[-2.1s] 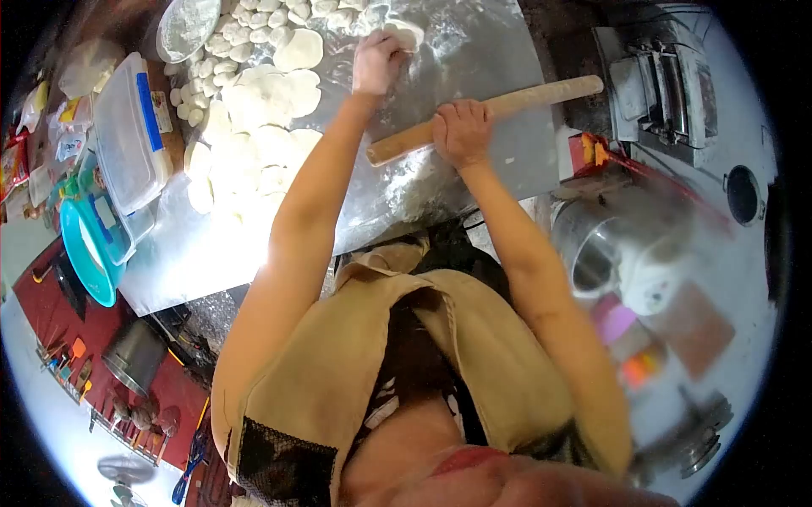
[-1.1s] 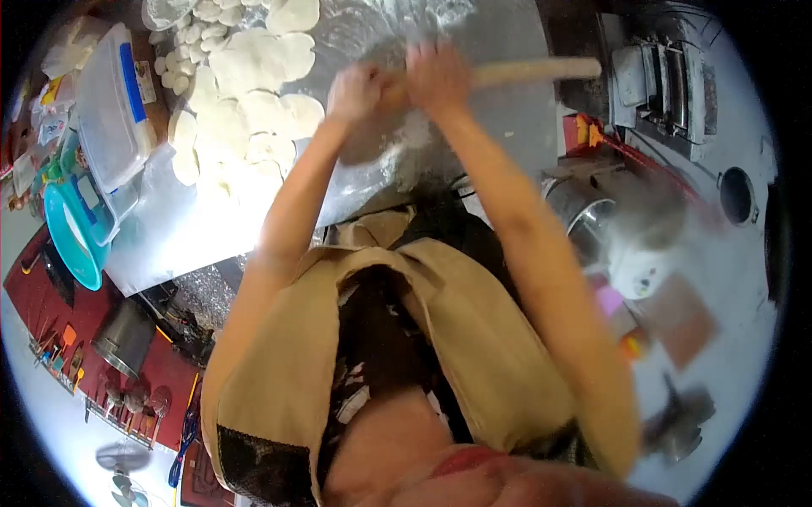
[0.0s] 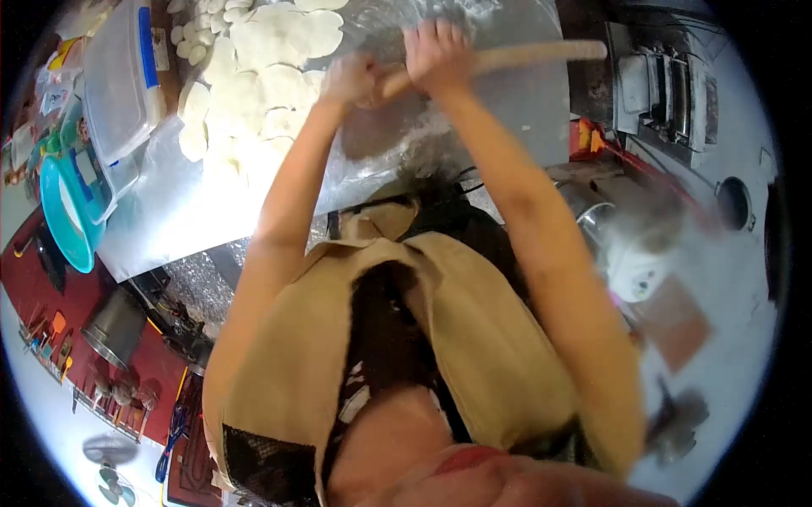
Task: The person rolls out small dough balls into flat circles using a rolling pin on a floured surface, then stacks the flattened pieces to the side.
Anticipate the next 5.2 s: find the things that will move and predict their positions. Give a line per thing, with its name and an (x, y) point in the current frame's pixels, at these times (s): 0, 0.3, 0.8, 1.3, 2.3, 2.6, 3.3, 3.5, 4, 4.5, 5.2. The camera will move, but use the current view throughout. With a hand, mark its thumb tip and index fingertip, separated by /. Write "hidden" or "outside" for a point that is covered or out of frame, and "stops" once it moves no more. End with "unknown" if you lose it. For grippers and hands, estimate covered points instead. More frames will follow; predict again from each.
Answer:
wooden rolling pin: (477, 62) (487, 71) (508, 64) (524, 62) (507, 65) (497, 54) (525, 79) (534, 87) (528, 63) (522, 54) (548, 76)
small white dough piece: (384, 79) (372, 82) (355, 70) stops
small white dough piece: hidden hidden hidden (444, 48) (413, 69) (411, 70) outside (442, 35) (441, 51) (432, 53) (478, 53)
left hand: (375, 73)/(372, 68) (357, 74)/(353, 73) outside (449, 42)/(441, 37) (399, 57)/(390, 53) (402, 49)/(393, 46) outside (426, 36)/(422, 22) (437, 43)/(425, 41) (428, 41)/(417, 35) (475, 40)/(472, 29)
right hand: (408, 47)/(422, 48) (402, 69)/(419, 67) (475, 65)/(483, 58) (477, 30)/(484, 42) (447, 42)/(456, 44) (437, 26)/(447, 23) (480, 75)/(490, 70) (488, 71)/(497, 72) (473, 30)/(480, 34) (460, 36)/(469, 36) (494, 78)/(497, 68)

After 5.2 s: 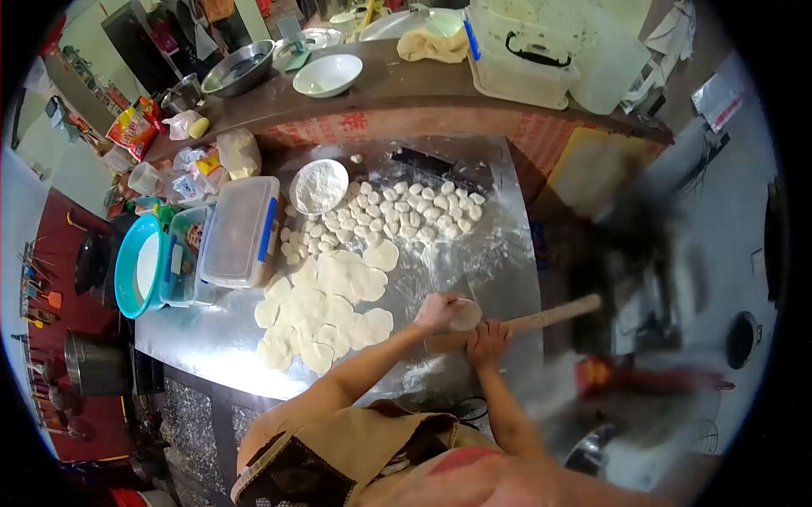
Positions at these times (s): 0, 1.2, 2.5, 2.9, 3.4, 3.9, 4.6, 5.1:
wooden rolling pin: (515, 326) (498, 324) (498, 315) (509, 310) (496, 318) (493, 318) (484, 313) (506, 321)
small white dough piece: (464, 314) (431, 311) hidden hidden hidden hidden hidden hidden
small white dough piece: hidden hidden (422, 235) (454, 301) (440, 315) (431, 316) (422, 322) (458, 284)
left hand: (463, 305)/(463, 297) (424, 304)/(424, 299) (428, 238)/(419, 228) (455, 288)/(455, 284) (438, 303)/(432, 302) (430, 304)/(425, 301) (416, 313)/(410, 314) (447, 283)/(446, 277)
right hand: (475, 332)/(480, 324) (455, 305)/(462, 308) (475, 313)/(480, 308) (469, 284)/(475, 286) (461, 308)/(467, 306) (454, 295)/(462, 296) (438, 306)/(448, 306) (469, 330)/(477, 321)

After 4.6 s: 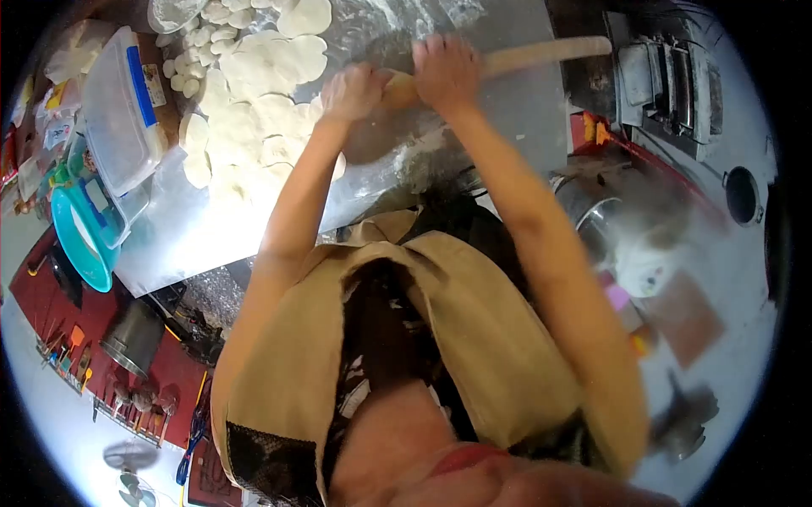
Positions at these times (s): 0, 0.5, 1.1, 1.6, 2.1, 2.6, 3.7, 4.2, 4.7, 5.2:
wooden rolling pin: (490, 65) (523, 76) (515, 59) (513, 72) (499, 75) (489, 46) (524, 74) (515, 78) (524, 101) (524, 61)
small white dough piece: (397, 86) (436, 25) (418, 67) (399, 80) (399, 94) (377, 95) hidden hidden hidden hidden
small white dough piece: hidden hidden hidden hidden hidden hidden (435, 65) (429, 70) (417, 46) (430, 55)
left hand: (385, 77)/(375, 80) (419, 26)/(414, 18) (413, 55)/(405, 53) (380, 64)/(374, 61) (391, 86)/(382, 78) (374, 67)/(364, 68) (438, 53)/(428, 49) (422, 62)/(419, 57) (406, 50)/(395, 39) (436, 58)/(426, 52)
right hand: (417, 61)/(432, 58) (470, 89)/(478, 75) (440, 29)/(449, 32) (441, 80)/(449, 76) (421, 64)/(432, 63) (389, 27)/(407, 31) (451, 37)/(462, 40) (454, 53)/(464, 52) (472, 86)/(481, 82) (446, 39)/(454, 42)

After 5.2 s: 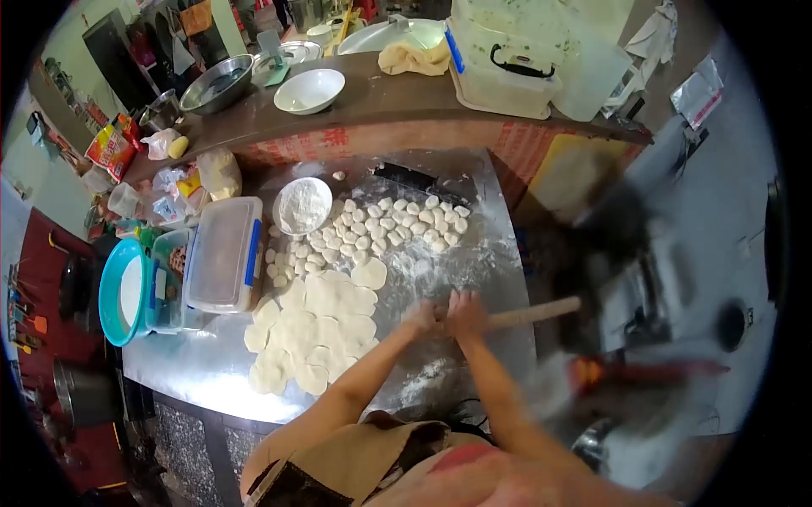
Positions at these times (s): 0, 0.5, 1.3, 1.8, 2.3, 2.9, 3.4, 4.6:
wooden rolling pin: (502, 321) (488, 333) (483, 326) (473, 309) (484, 345) (482, 311) (471, 325) (490, 337)
small white dough piece: (439, 318) (423, 331) (415, 330) (405, 332) (427, 284) (427, 318) (411, 327) hidden
left hand: (442, 320)/(437, 316) (420, 326)/(417, 324) (415, 326)/(412, 324) (408, 322)/(405, 321) (423, 285)/(418, 274) (427, 309)/(424, 306) (400, 317)/(400, 313) (436, 289)/(440, 281)
right hand: (452, 308)/(458, 310) (449, 337)/(454, 334) (433, 320)/(441, 318) (423, 296)/(429, 294) (460, 345)/(467, 339) (446, 277)/(452, 280) (440, 319)/(449, 321) (467, 340)/(474, 331)

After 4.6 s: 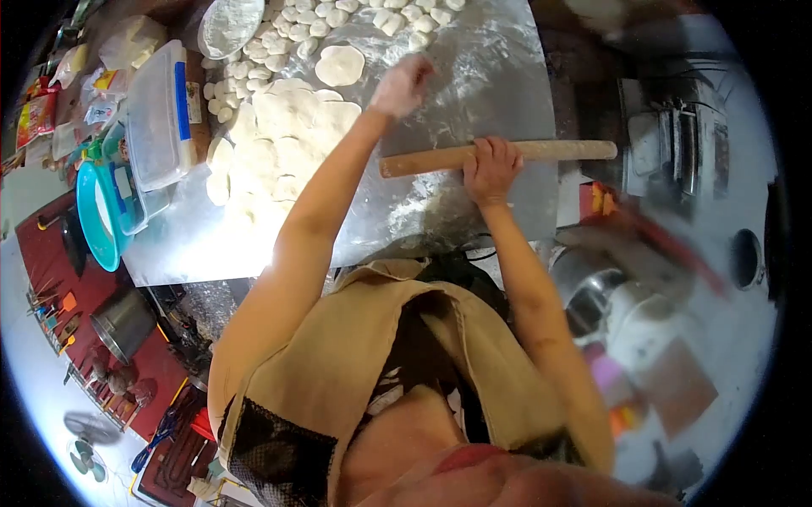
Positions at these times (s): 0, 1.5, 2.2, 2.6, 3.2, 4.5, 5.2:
wooden rolling pin: (501, 153) (494, 150) (484, 153) (477, 153) (487, 154) (493, 152) (504, 155)
small white dough piece: (420, 74) (420, 139) (397, 147) (386, 153) (395, 53) (404, 135) (320, 91)
left hand: (424, 83)/(429, 71) (413, 138)/(406, 131) (381, 137)/(379, 135) (371, 147)/(369, 145) (392, 52)/(382, 46) (391, 120)/(388, 115) (427, 46)/(420, 34)
right hand: (470, 154)/(480, 141) (443, 131)/(458, 131) (438, 142)/(446, 140) (425, 133)/(438, 123) (459, 156)/(464, 145) (452, 138)/(461, 138) (481, 148)/(491, 141)

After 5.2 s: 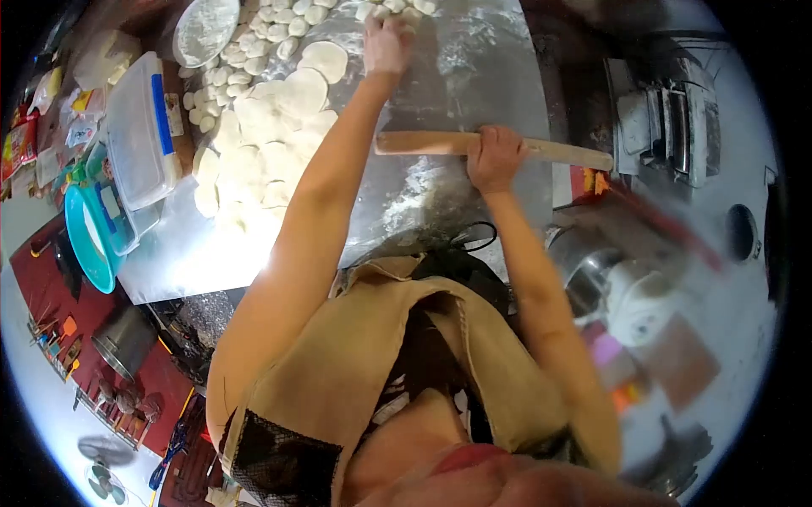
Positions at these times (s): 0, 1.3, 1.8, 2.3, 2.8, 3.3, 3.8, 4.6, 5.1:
wooden rolling pin: (497, 146) (490, 121) (489, 161) (488, 131) (487, 166) (502, 153) (513, 126) (497, 136) (511, 147)
small white dough piece: (398, 24) (410, 130) (396, 150) (402, 143) (385, 147) (432, 98) (433, 123) (406, 128) (341, 96)
left hand: (412, 38)/(403, 25) (401, 122)/(396, 117) (395, 132)/(388, 129) (396, 127)/(392, 123) (378, 140)/(372, 135) (425, 91)/(424, 83) (426, 120)/(420, 111) (390, 117)/(383, 106) (361, 92)/(360, 72)
right hand: (473, 139)/(483, 132) (435, 82)/(444, 85) (436, 153)/(451, 151) (425, 101)/(430, 101) (424, 156)/(440, 152) (465, 163)/(472, 153) (466, 111)/(473, 111) (446, 127)/(463, 128) (467, 161)/(476, 145)

